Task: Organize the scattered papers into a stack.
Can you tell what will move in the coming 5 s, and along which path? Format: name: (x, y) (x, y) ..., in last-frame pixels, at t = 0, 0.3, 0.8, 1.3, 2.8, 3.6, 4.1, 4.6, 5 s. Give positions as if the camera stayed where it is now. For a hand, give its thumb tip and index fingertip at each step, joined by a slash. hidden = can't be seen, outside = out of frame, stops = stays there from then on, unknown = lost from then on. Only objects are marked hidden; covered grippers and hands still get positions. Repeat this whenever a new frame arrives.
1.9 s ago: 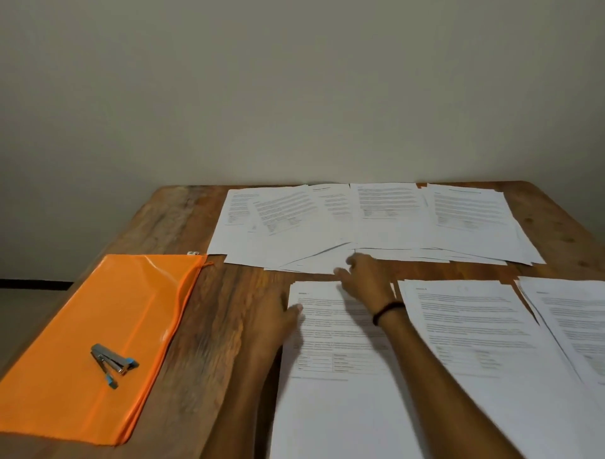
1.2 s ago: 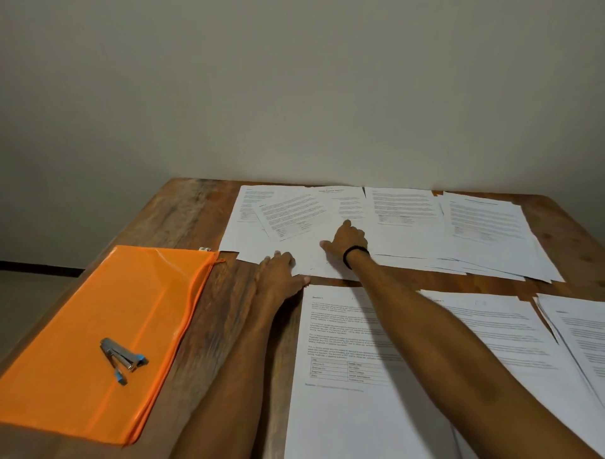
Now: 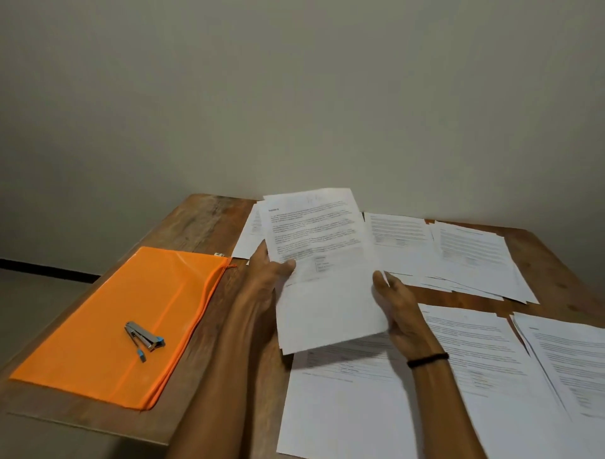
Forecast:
pair of printed white sheets: (323, 267) (324, 269) (327, 274) (354, 317) (348, 371) (346, 378) (346, 378) hidden hidden
printed white sheet: hidden hidden hidden (306, 263) (306, 263) (311, 244) (338, 285) (357, 369) (357, 380)
left hand: (296, 267)/(291, 243) (300, 277)/(282, 233) (295, 264)/(289, 236) (319, 292)/(322, 285) (311, 328)/(310, 322) (309, 284)/(295, 255) (302, 264)/(300, 267) (308, 375)/(310, 349) (302, 383)/(302, 360)
right hand: (372, 273)/(367, 271) (374, 281)/(379, 269) (381, 276)/(379, 272) (397, 311)/(413, 325) (384, 340)/(401, 336) (316, 258)/(320, 261) (362, 296)/(372, 299) (392, 368)/(417, 369) (366, 376)/(382, 359)

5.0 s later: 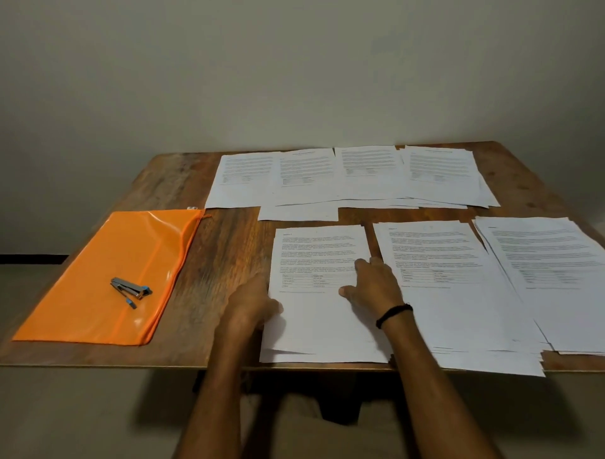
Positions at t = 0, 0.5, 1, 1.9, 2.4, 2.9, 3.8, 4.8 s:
printed white sheet with title: (308, 175) (308, 175) (303, 166) (234, 216) (215, 272) (210, 282) stops
left hand: (280, 302)/(277, 283) (299, 249)/(290, 234) (285, 214)/(272, 200) (209, 198)/(219, 218) (168, 267)/(164, 256) (240, 250)/(229, 235) (257, 221)/(253, 215) (250, 218)/(244, 212)
right hand: (338, 289)/(353, 274) (340, 278)/(359, 277) (298, 200)/(319, 181) (215, 251)/(233, 243) (221, 286)/(232, 262) (237, 264)/(242, 258) (289, 212)/(296, 212) (268, 211)/(280, 217)

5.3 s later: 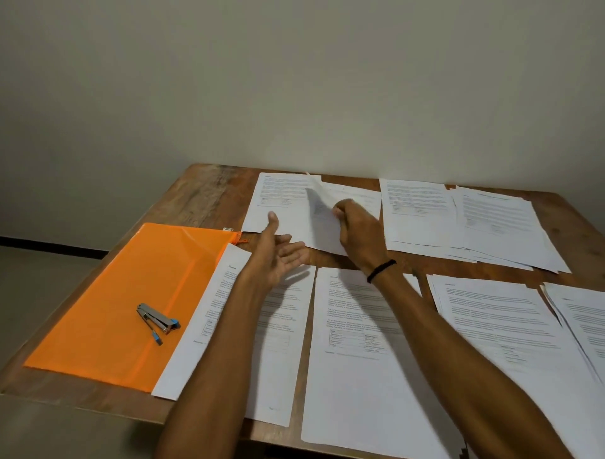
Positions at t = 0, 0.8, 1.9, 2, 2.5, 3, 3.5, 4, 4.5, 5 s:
printed white sheet: (326, 208) (232, 286) (238, 322) (238, 322) (241, 323) (248, 323) (248, 323) hidden hidden hidden
printed white sheet: (364, 200) (364, 200) (364, 200) (364, 200) (342, 220) (335, 225) (252, 318) (249, 324) stops
printed white sheet: (280, 202) (280, 202) (280, 202) (280, 202) (280, 202) (280, 202) (280, 202) (280, 202) (286, 202) (294, 201)
left hand: (279, 213)/(296, 239) (204, 295)/(197, 273) (271, 315)/(257, 282) (273, 316)/(258, 283) (277, 317)/(263, 284) (280, 292)/(258, 267) (206, 301)/(196, 273) (210, 282)/(196, 266) (268, 288)/(260, 274) (258, 269)/(252, 267)
right hand: (336, 214)/(338, 212) (275, 282)/(281, 287) (281, 304)/(292, 282) (283, 303)/(295, 279) (321, 255)/(346, 229) (320, 236)/(330, 249) (233, 350)/(254, 350) (254, 319)/(266, 308) (297, 239)/(309, 226) (305, 220)/(308, 223)

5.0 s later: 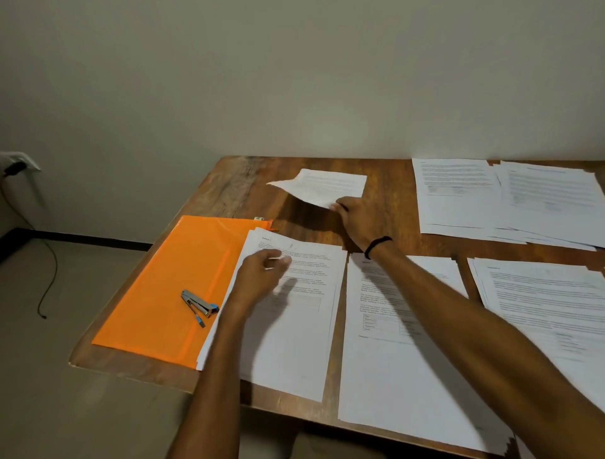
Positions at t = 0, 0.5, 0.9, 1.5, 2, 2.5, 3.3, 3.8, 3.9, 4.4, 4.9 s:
printed white sheet: (321, 187) (282, 294) (285, 299) (275, 288) stops
printed white sheet: (457, 192) (457, 192) (457, 192) (457, 192) (463, 192) (460, 193) (409, 179) (391, 192) (383, 175) (389, 181) (394, 207)
printed white sheet: hidden hidden hidden hidden hidden (499, 190) (499, 190) (445, 196) (432, 196) (418, 154) (422, 211)
left hand: (289, 257)/(283, 255) (245, 290)/(236, 265) (239, 287)/(226, 273) (403, 232)/(398, 223) (449, 226)/(430, 214) (436, 224)/(429, 227) (400, 204)/(395, 201) (374, 209)/(364, 201) (365, 198)/(356, 193) (362, 199)/(361, 202) (341, 224)/(322, 189)
right hand: (333, 207)/(337, 210) (294, 319)/(303, 306) (294, 330)/(307, 310) (477, 221)/(489, 227) (482, 221)/(493, 232) (501, 215)/(522, 224) (449, 186)/(437, 191) (468, 213)/(471, 215) (468, 200)/(467, 197) (426, 203)/(431, 189) (456, 182)/(414, 208)

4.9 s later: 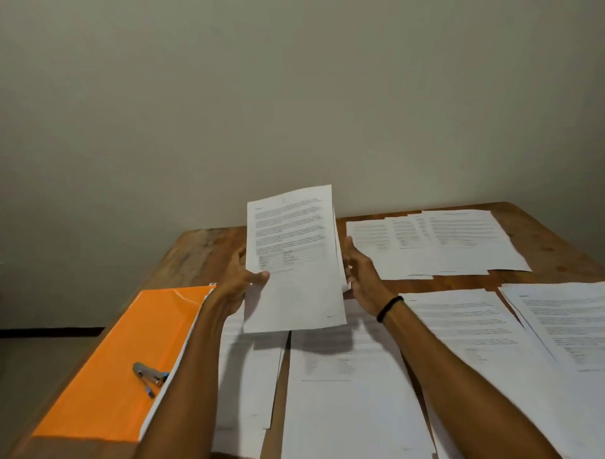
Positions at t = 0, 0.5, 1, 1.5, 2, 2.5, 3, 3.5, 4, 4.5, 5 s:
printed white sheet: (293, 260) (220, 336) (217, 368) (225, 370) (235, 361) (235, 361) (235, 361) hidden hidden hidden hidden
printed white sheet: (337, 260) (239, 331) (236, 363) hidden hidden hidden hidden hidden hidden hidden hidden
printed white sheet: (373, 248) (373, 248) (373, 248) (373, 248) (363, 253) (268, 287) (244, 308) (235, 361) (225, 362) (218, 356) (218, 356)
printed white sheet with title: (470, 239) (470, 239) (470, 239) (470, 239) (470, 239) (470, 239) (470, 239) (470, 239) (470, 239) (469, 238) (424, 243)
printed white sheet: hidden hidden hidden hidden hidden hidden hidden hidden hidden (418, 228) (383, 235)
printed white sheet: hidden hidden hidden (401, 244) (401, 244) (401, 244) (401, 244) (401, 244) (401, 244) (401, 244) (367, 249)
left hand: (273, 280)/(259, 252) (195, 316)/(199, 305) (197, 343)/(195, 344) (252, 325)/(233, 312) (285, 313)/(267, 309) (256, 291)/(257, 274) (210, 304)/(204, 284) (246, 352)/(235, 314) (257, 335)/(250, 309) (342, 281)/(344, 274) (381, 270)/(374, 258)
right hand: (350, 235)/(325, 259) (281, 325)/(278, 324) (266, 354)/(269, 344) (320, 286)/(326, 294) (359, 271)/(358, 272) (259, 327)/(262, 311) (278, 294)/(286, 302) (268, 345)/(281, 315) (290, 317)/(294, 314) (419, 256)/(437, 253) (390, 264)/(416, 255)

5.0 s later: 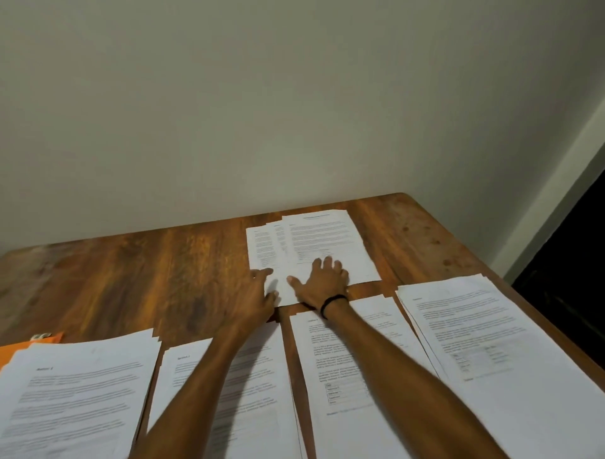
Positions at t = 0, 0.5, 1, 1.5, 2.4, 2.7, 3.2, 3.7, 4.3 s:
printed white sheet with title: (326, 246) (292, 256) (284, 239) (242, 267) (208, 449) (221, 455) (226, 458) stops
printed white sheet: (278, 244) (246, 251) (269, 283) (269, 283) (269, 283) (269, 283) (273, 271) (276, 269) (203, 404)
printed white sheet: (264, 258) (230, 264) (221, 284) stops
left hand: (277, 286)/(270, 270) (271, 294)/(260, 277) (248, 264)/(226, 258) (219, 249)/(219, 240) (170, 426)/(146, 381) (192, 422)/(167, 380) (209, 360)/(197, 348) (213, 307)/(201, 304) (169, 402)/(155, 358)
right hand: (289, 276)/(319, 260) (300, 269)/(336, 262) (313, 252)/(325, 248) (299, 272)/(307, 266) (258, 376)/(273, 355) (277, 383)/(286, 329) (292, 285)/(329, 283) (309, 276)/(311, 274) (270, 346)/(287, 332)

